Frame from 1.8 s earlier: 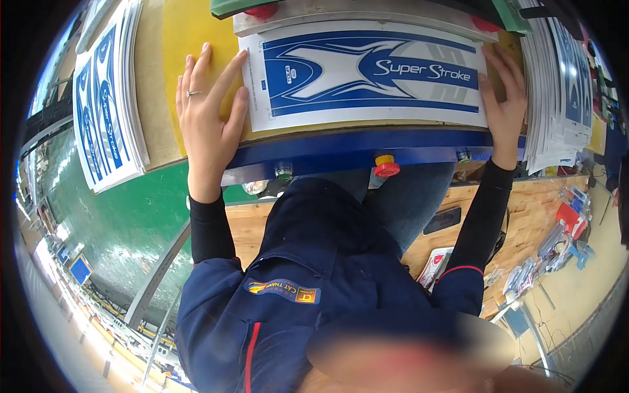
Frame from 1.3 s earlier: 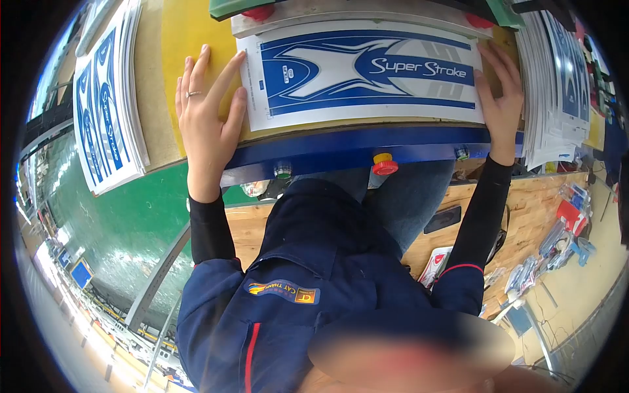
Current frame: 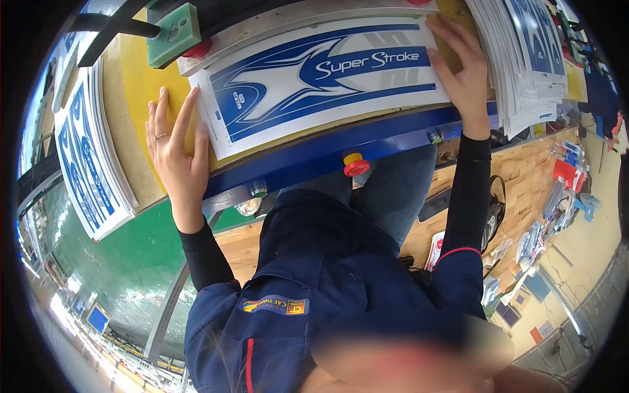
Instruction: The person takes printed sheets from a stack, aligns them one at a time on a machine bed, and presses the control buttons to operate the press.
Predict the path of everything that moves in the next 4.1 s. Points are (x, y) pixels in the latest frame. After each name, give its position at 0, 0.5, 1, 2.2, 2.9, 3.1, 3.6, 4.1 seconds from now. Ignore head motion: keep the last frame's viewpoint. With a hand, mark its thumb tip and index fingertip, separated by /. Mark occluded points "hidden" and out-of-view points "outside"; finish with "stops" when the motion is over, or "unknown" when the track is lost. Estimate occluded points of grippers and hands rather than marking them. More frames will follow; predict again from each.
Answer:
blue and white Super Stroke printed sheet: (313, 77) (313, 90) stops
left hand: (197, 122)/(195, 92) (255, 184)/(229, 141) (252, 186)/(237, 153) outside outside outside outside outside
right hand: (433, 50)/(428, 24) (435, 119)/(449, 76) (444, 134)/(457, 95) outside outside outside outside (396, 373)/(387, 372)

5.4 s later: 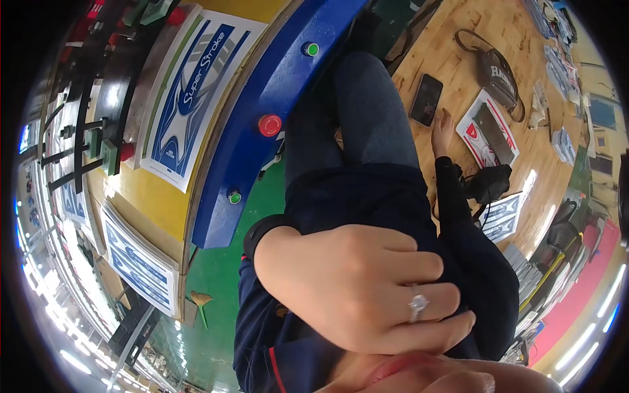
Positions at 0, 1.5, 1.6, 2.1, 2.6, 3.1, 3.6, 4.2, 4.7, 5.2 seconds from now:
left hand: (420, 327)/(446, 306) (189, 191)/(180, 175) (187, 192)/(179, 176) (188, 199)/(179, 187) (176, 188)/(158, 173) (170, 176)/(150, 166) stops
right hand: (435, 116)/(442, 109) (259, 58)/(244, 32) (255, 57)/(243, 32) (255, 44)/(243, 25) (232, 27)/(221, 19) (223, 25)/(209, 18) stops

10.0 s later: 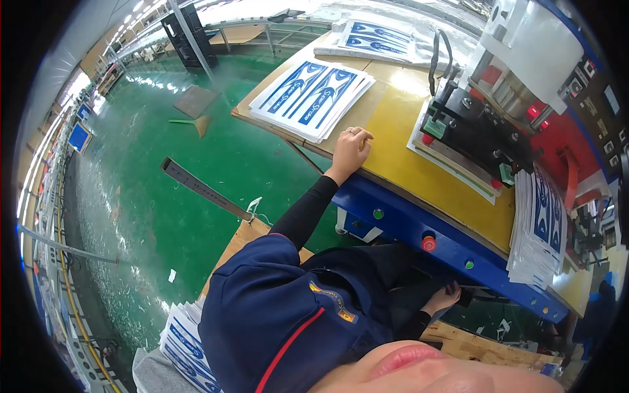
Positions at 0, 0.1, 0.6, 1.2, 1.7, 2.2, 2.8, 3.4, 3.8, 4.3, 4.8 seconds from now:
blue and white Super Stroke printed sheet: (449, 172) (449, 172) (449, 172) (449, 172) (449, 172) (456, 169) (430, 172) (417, 161) (340, 115) (313, 97) (316, 96)
left hand: (366, 141)/(370, 139) (366, 141)/(369, 139) (365, 141)/(367, 141) (364, 141)/(367, 141) (372, 145)/(376, 144) (408, 155)/(413, 140) (366, 141)/(366, 137) (397, 181)/(398, 199) (300, 81)/(303, 74) (326, 111)/(318, 96) (310, 104)/(311, 93)
right hand: (445, 289)/(455, 281) (446, 289)/(455, 281) (443, 289)/(449, 278) (446, 285)/(449, 275) (440, 284)/(445, 275) (440, 289)/(443, 282) (439, 288)/(441, 282) (438, 289)/(439, 283) (437, 286)/(438, 281) (473, 266)/(471, 264) (524, 238)/(531, 230)

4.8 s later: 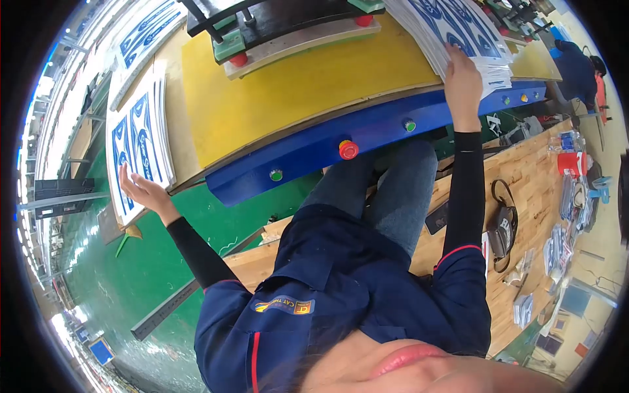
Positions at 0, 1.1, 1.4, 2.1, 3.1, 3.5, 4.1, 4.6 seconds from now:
blue and white Super Stroke printed sheet: (460, 28) (302, 112) (308, 97) (306, 86) (306, 85) (306, 85) (317, 94) (306, 86)
left hand: (132, 174)/(125, 164) (231, 146)/(233, 136) (242, 129)/(239, 110) (241, 115)/(240, 95) stops
right hand: (447, 57)/(448, 43) (372, 102)/(367, 84) (383, 83)/(367, 66) (380, 59)/(375, 43) stops

